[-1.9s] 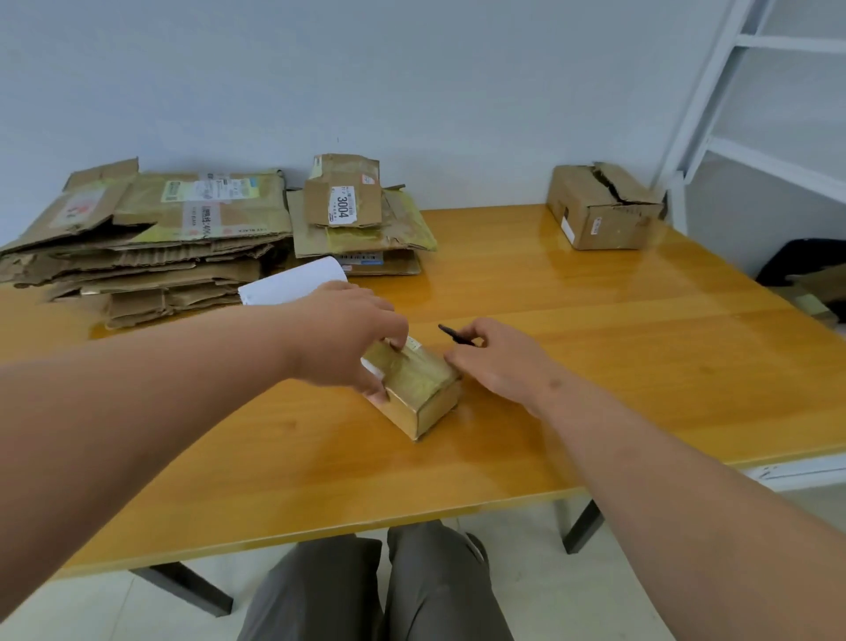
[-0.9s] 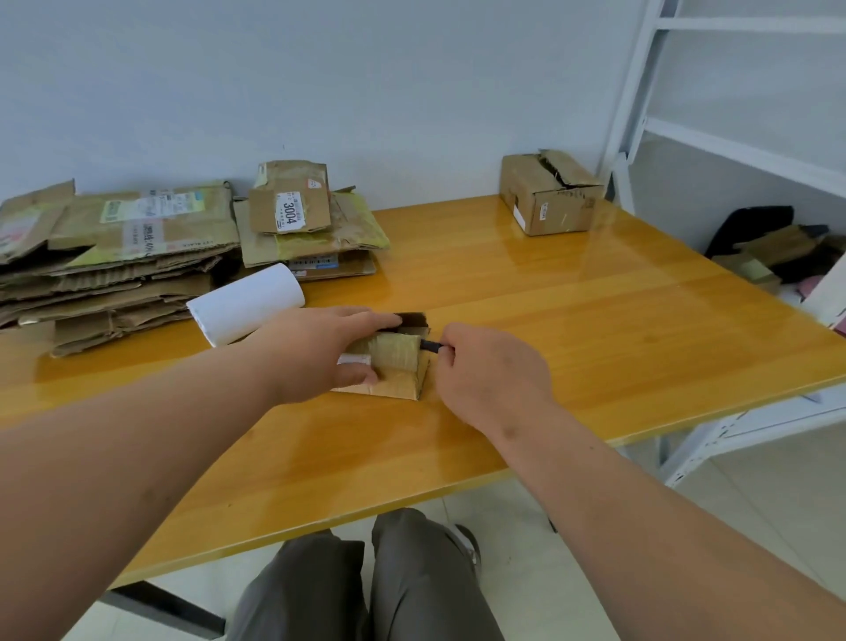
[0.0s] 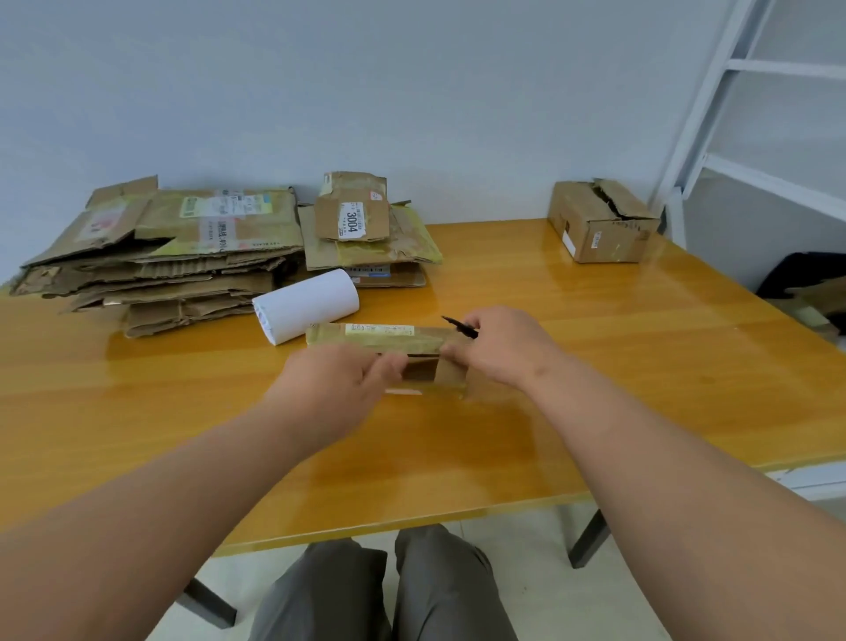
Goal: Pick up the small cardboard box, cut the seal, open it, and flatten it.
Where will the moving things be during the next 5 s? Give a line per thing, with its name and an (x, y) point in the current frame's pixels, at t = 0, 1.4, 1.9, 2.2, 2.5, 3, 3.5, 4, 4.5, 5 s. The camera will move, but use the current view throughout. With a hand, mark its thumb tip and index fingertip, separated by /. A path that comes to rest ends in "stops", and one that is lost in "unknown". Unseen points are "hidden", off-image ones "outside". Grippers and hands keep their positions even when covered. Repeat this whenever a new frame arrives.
small cardboard box: (387, 349) (374, 370) (309, 384) (279, 394) (280, 394) (330, 410) (333, 414) (325, 417) (296, 413) (224, 410)
black pen-shaped cutter: (463, 328) (451, 376) (435, 384) (436, 380) (440, 380) (486, 343) (487, 338) (501, 355) (491, 328) (318, 368)
left hand: (407, 350)/(393, 381) (296, 429)/(331, 343) (244, 367)/(233, 373) (200, 379)/(40, 341) (227, 390)/(244, 340) (323, 413)/(343, 355) (359, 435)/(346, 369) (350, 439)/(328, 378) (286, 456)/(269, 402) (144, 352)/(205, 385)
right hand: (440, 342)/(457, 349) (453, 375)/(430, 334) (442, 382)/(419, 345) (440, 381)/(419, 355) (442, 380)/(423, 346) (483, 361)/(475, 358) (459, 364)/(488, 326) (455, 333)/(465, 352) (451, 311)/(447, 327) (189, 256)/(227, 299)

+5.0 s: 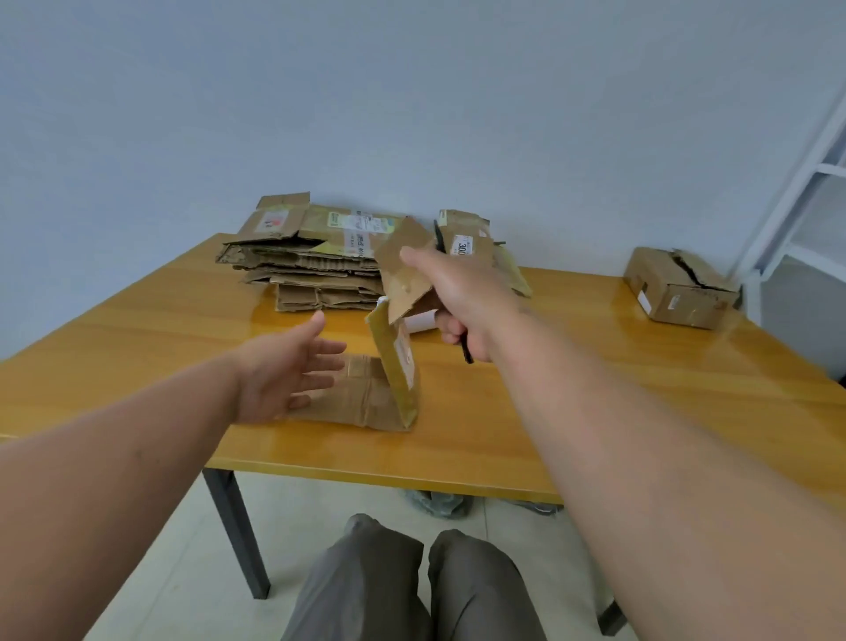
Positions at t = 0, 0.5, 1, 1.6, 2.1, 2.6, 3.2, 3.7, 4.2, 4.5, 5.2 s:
small cardboard box: (394, 363) (301, 361) (325, 373) (393, 357) (358, 358) (318, 399) (329, 406) (392, 426) (380, 329) (373, 267) (357, 182)
black pen-shaped cutter: (465, 346) (337, 346) (379, 377) (423, 322) (391, 362) (364, 415) (383, 381) (437, 373) (438, 289) (438, 235) (410, 175)
left hand: (328, 316)/(353, 352) (194, 287)/(268, 342) (293, 350)/(266, 376) (352, 374)/(361, 362) (373, 410)/(366, 372) (235, 353)/(237, 334) (318, 443)/(320, 384) (338, 428)/(371, 383) (346, 312)/(281, 266) (331, 255)/(314, 253) (339, 177)/(307, 159)
right hand: (403, 251)/(409, 286) (340, 353)/(334, 363) (379, 378)/(364, 366) (407, 319)/(413, 347) (369, 356)/(372, 370) (343, 421)/(350, 389) (373, 401)/(376, 356) (418, 420)/(438, 400) (410, 329)/(417, 304) (401, 273)/(413, 245) (389, 200)/(416, 155)

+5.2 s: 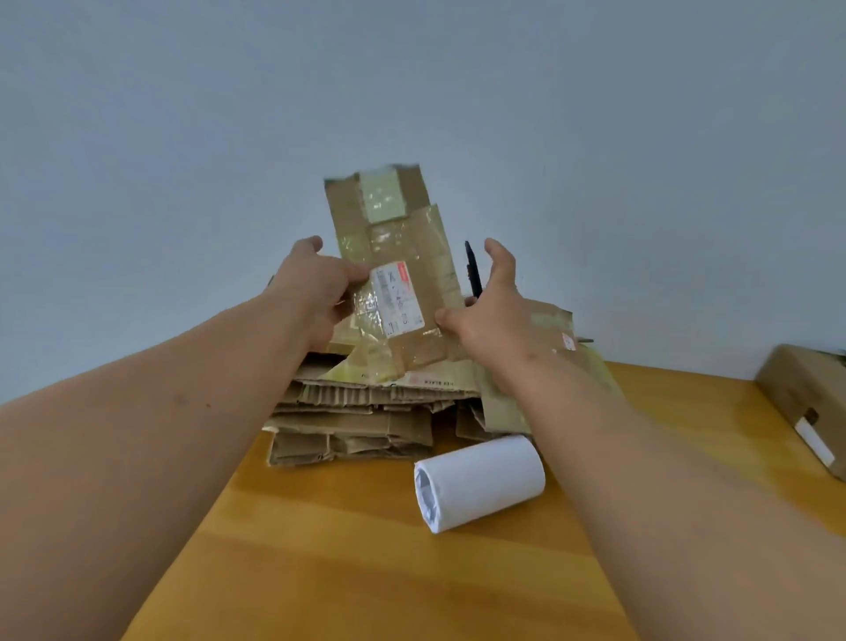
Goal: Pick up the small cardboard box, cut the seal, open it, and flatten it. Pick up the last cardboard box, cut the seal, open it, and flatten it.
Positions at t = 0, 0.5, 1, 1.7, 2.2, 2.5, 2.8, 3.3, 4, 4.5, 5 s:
small cardboard box: (394, 278) (410, 342) (411, 326) stops
black pen-shaped cutter: (473, 274) (428, 348) (584, 363) (820, 428) outside outside outside outside outside outside outside
vivo cardboard box: (810, 403) (810, 403) (810, 403) (840, 407) (757, 424) (709, 482) (645, 555) (600, 562) (601, 558) (607, 555) (605, 535)
left hand: (368, 275)/(325, 244) (394, 319)/(385, 320) (509, 307)/(489, 279) (751, 421)/(724, 401) (742, 427)/(720, 381) (817, 554)/(792, 367) outside/(839, 537) outside/(674, 536) outside/(668, 533) outside/(686, 549) outside/(672, 534)
right hand: (440, 311)/(483, 242) (438, 354)/(446, 364) (587, 371)/(583, 387) (819, 431)/outside outside outside outside outside outside outside outside

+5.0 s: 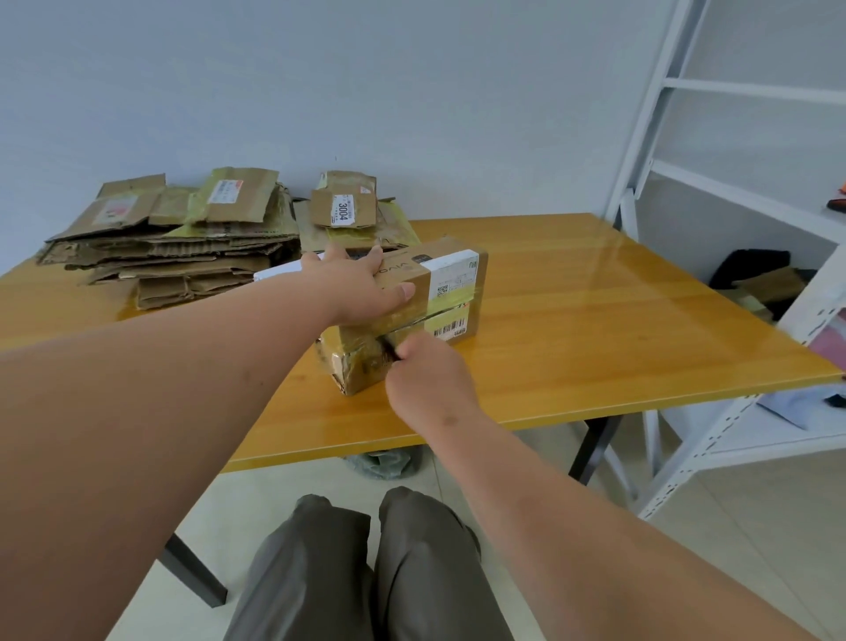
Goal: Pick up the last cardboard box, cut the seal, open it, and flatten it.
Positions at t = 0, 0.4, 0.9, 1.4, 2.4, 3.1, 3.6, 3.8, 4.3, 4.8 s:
black pen-shaped cutter: (390, 350) (311, 395) (489, 312) (484, 312) (474, 312) (482, 324) (470, 355) (468, 352) (471, 373) (497, 326)
vivo cardboard box: (403, 311) (397, 306) (394, 298) (395, 294) (368, 329) (358, 317) (397, 330) (400, 329) (408, 331) (402, 320)
left hand: (412, 281)/(377, 245) (408, 282)/(373, 244) (369, 312)/(367, 244) (354, 341)/(353, 264) (361, 281)/(354, 262) (374, 292)/(331, 285) (417, 265)/(357, 284) (425, 270)/(362, 283) (429, 274)/(372, 276) (399, 281)/(354, 293)
right hand: (403, 364)/(391, 361) (342, 401)/(330, 398) (485, 331)/(499, 345) (481, 297)/(471, 323) (479, 331)/(474, 339) (479, 331)/(472, 324) (462, 363)/(459, 362) (463, 360)/(463, 369) (467, 392)/(474, 400) (510, 346)/(496, 329)

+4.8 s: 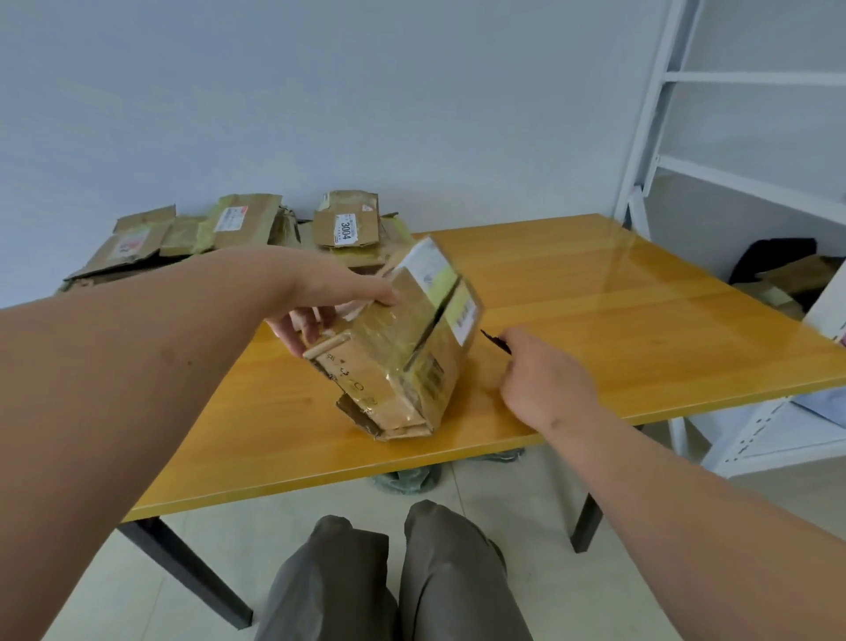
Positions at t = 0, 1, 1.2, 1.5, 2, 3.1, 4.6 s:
black pen-shaped cutter: (498, 342) (531, 369) stops
vivo cardboard box: (398, 344) (357, 343) (360, 351) (369, 351) (370, 346) (355, 313) (386, 358)
left hand: (398, 300)/(356, 314) (344, 277)/(327, 286) (323, 282)/(329, 284) (375, 348)/(336, 257) (355, 262)/(317, 287) (280, 336)/(265, 291) (306, 372)/(314, 367)
right hand: (517, 359)/(502, 342) (468, 382)/(441, 365) (476, 391)/(442, 365) (455, 403)/(409, 364) (399, 337)/(456, 289) (440, 317)/(442, 311) (467, 302)/(477, 284)

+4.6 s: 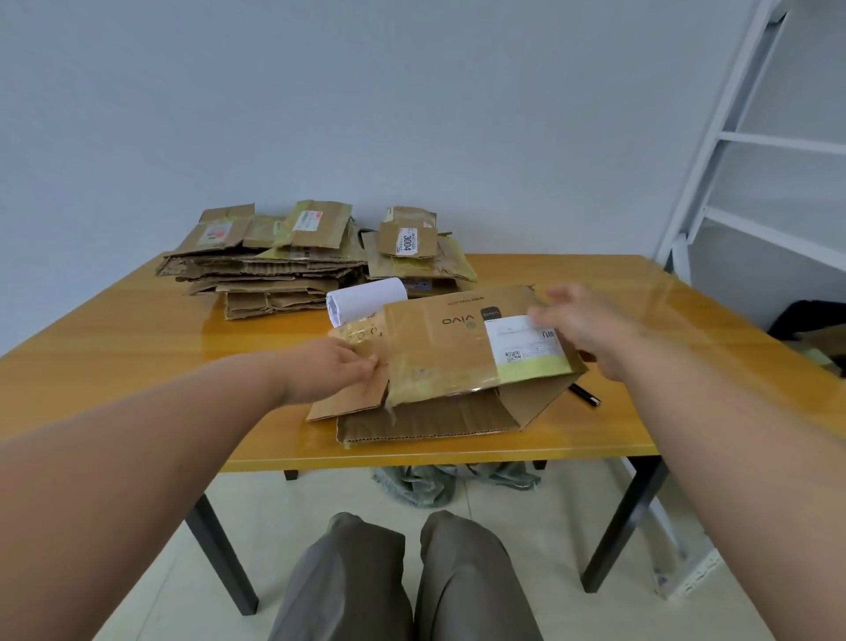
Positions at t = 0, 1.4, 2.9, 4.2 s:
vivo cardboard box: (447, 359) (429, 374) (422, 407) (288, 171)
left hand: (378, 361)/(379, 360) (389, 363)/(410, 340) (404, 392)/(362, 376) (303, 196)/(307, 198)
right hand: (528, 318)/(536, 303) (518, 320)/(500, 297) (455, 366)/(467, 343) (370, 186)/(370, 167)

